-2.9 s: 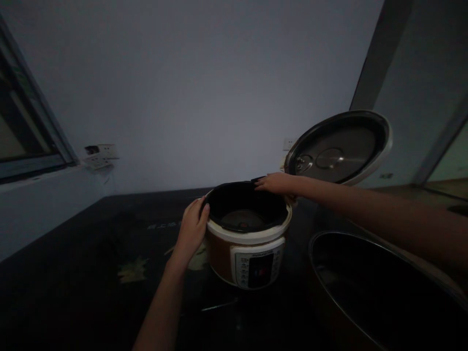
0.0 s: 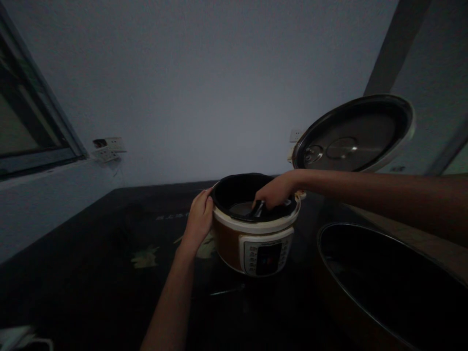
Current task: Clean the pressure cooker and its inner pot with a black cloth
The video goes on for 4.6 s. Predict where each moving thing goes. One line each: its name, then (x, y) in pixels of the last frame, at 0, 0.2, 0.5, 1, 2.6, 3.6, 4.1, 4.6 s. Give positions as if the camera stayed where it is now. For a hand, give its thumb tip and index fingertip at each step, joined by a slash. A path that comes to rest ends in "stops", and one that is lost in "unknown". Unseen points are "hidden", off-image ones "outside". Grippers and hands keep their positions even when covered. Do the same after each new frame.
black cloth: (259, 207) (278, 203) (254, 175) (223, 190) (273, 208) (247, 198) (234, 193) (228, 199)
right hand: (272, 212)/(265, 225) (284, 199)/(277, 210) (260, 184)/(258, 192) (238, 202)/(232, 204) (265, 212)/(264, 208) unknown

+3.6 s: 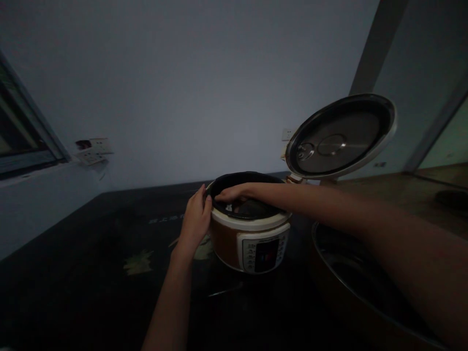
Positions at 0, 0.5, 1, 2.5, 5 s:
black cloth: (242, 196) (229, 192) (223, 198) (238, 199) (234, 202)

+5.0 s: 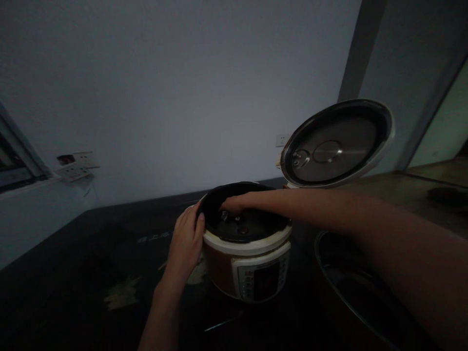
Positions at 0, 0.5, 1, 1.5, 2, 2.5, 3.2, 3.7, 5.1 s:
black cloth: (229, 215) (228, 234) (228, 233) (237, 209) (237, 226) (244, 229) (252, 225) (259, 214) (275, 178)
left hand: (203, 215)/(202, 204) (203, 215)/(203, 203) (203, 215)/(204, 204) (203, 215)/(205, 203) (203, 214)/(204, 203) (203, 215)/(205, 203) (203, 215)/(204, 203) (202, 214)/(203, 203) (179, 218)/(181, 207)
right hand: (231, 218)/(219, 219) (229, 236)/(219, 244) (234, 239)/(223, 248) (238, 212)/(228, 209) (245, 226)/(225, 232) (250, 232)/(231, 242) (262, 230)/(247, 230) (262, 220)/(249, 217) (283, 182)/(271, 177)

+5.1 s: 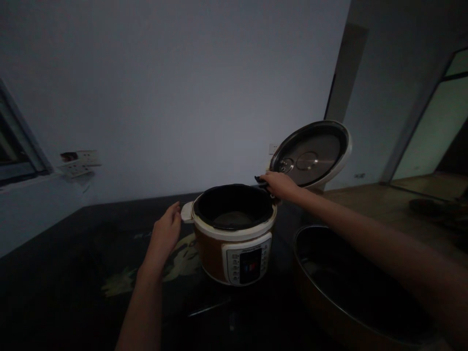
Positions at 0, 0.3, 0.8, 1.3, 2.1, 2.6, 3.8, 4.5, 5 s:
black cloth: (263, 181) (264, 190) (236, 222) (174, 206) (172, 211) (183, 220) (183, 205) (200, 188) (209, 183)
left hand: (178, 212)/(180, 203) (180, 212)/(183, 203) (177, 213)/(183, 205) (162, 213)/(167, 203) (168, 220)/(176, 193) (183, 225)/(182, 191) (182, 210)/(184, 207) (198, 189)/(201, 193) (210, 182)/(209, 187)
right hand: (269, 185)/(260, 181) (273, 192)/(263, 189) (252, 231)/(236, 227) (178, 204)/(177, 205) (176, 213)/(174, 210) (183, 221)/(175, 214) (282, 225)/(269, 220) (275, 241)/(258, 220) (281, 251)/(259, 225)

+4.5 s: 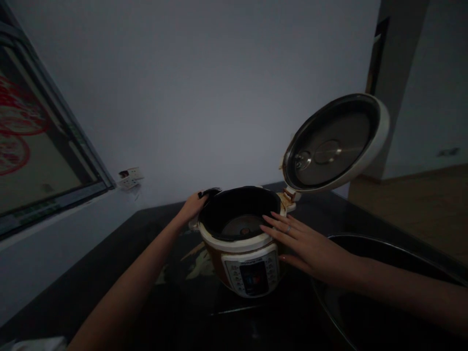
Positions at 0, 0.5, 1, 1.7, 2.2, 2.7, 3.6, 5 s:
black cloth: (209, 194) (220, 187) (269, 184) (266, 190) (253, 189) (237, 178) hidden (319, 121)
left hand: (207, 196)/(211, 199) (220, 187)/(221, 191) (261, 184)/(265, 183) (259, 191)/(267, 189) (246, 190)/(256, 187) (236, 179)/(240, 182) unknown
right hand: (283, 255)/(260, 230) (291, 267)/(262, 235) (288, 271)/(260, 235) (290, 271)/(260, 237) (294, 272)/(261, 238) (307, 252)/(273, 229) (352, 145)/(378, 103) (355, 147)/(378, 102)

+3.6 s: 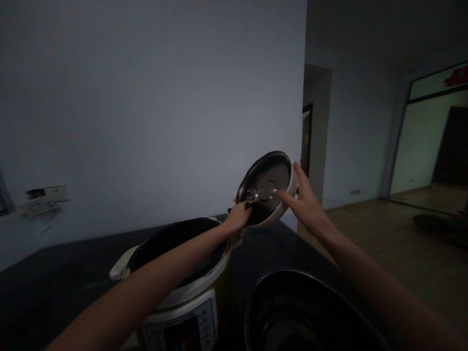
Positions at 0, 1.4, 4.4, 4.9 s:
black cloth: hidden (263, 164) (252, 171) (243, 194)

